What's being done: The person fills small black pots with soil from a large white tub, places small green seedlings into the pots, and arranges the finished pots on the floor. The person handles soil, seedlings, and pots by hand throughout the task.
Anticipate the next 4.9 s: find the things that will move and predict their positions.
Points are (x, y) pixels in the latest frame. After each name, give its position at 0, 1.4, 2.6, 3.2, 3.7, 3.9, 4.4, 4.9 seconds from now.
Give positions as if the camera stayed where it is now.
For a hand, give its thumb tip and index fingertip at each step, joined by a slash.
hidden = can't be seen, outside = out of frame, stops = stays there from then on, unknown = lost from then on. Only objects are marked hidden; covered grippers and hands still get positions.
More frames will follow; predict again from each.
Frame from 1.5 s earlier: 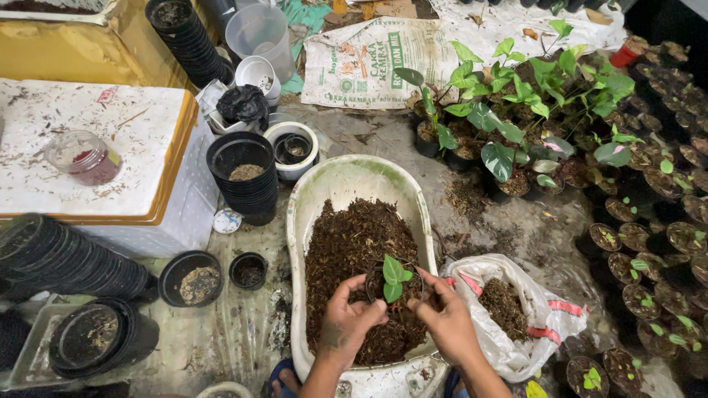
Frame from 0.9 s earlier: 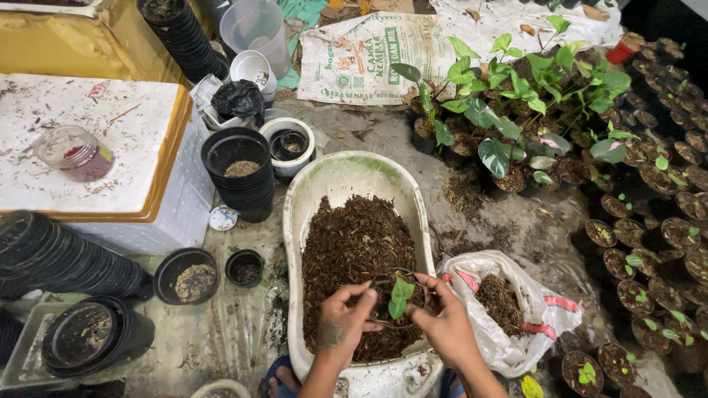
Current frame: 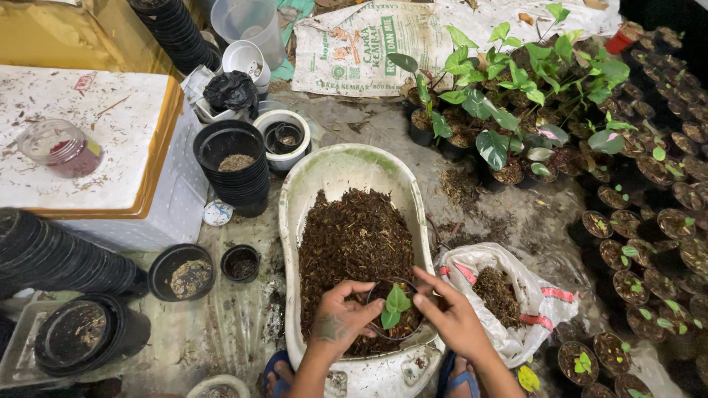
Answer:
small black pot with green seedling: (394, 308) (386, 295) (389, 283) (363, 296) (367, 300) (366, 295) (377, 290) (401, 312)
left hand: (378, 299)/(376, 288) (389, 291)/(377, 282) (375, 297)/(361, 281) (350, 308)/(341, 294) (353, 308)/(347, 298) (352, 304)/(350, 298) (360, 301)/(359, 293) (380, 313)/(379, 300)
right hand: (414, 301)/(411, 276) (400, 292)/(403, 295) (406, 315)/(408, 305) (389, 341)/(397, 326) (406, 312)/(409, 306) (395, 304)/(397, 298) (399, 299)/(398, 286) (418, 298)/(384, 282)

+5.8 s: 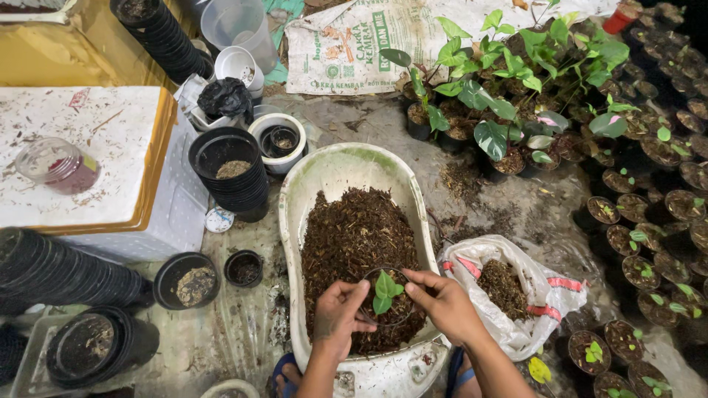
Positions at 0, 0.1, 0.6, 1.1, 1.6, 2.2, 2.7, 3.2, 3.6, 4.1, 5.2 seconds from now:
small black pot with green seedling: (387, 296) (385, 300) (398, 303) (389, 296) (387, 288) (385, 285) (390, 282) (382, 281) (381, 299) (381, 321) (380, 286)
left hand: (363, 284)/(365, 291) (370, 288)/(369, 289) (380, 303)/(379, 286) (365, 288)/(372, 284) (369, 290)/(369, 280) (380, 301)/(370, 276) (368, 289)/(368, 278) (354, 287)/(361, 280) (356, 289)/(365, 295) (366, 296)/(367, 305) (376, 301)/(365, 273)
right hand: (407, 290)/(402, 274) (402, 300)/(399, 274) (411, 285)/(407, 281) (411, 276)/(403, 270) (404, 297)/(404, 265) (394, 301)/(400, 260) (410, 289)/(410, 262) (408, 291)/(412, 259) (399, 328)/(393, 288) (401, 361)/(379, 293) (396, 309)/(409, 264)

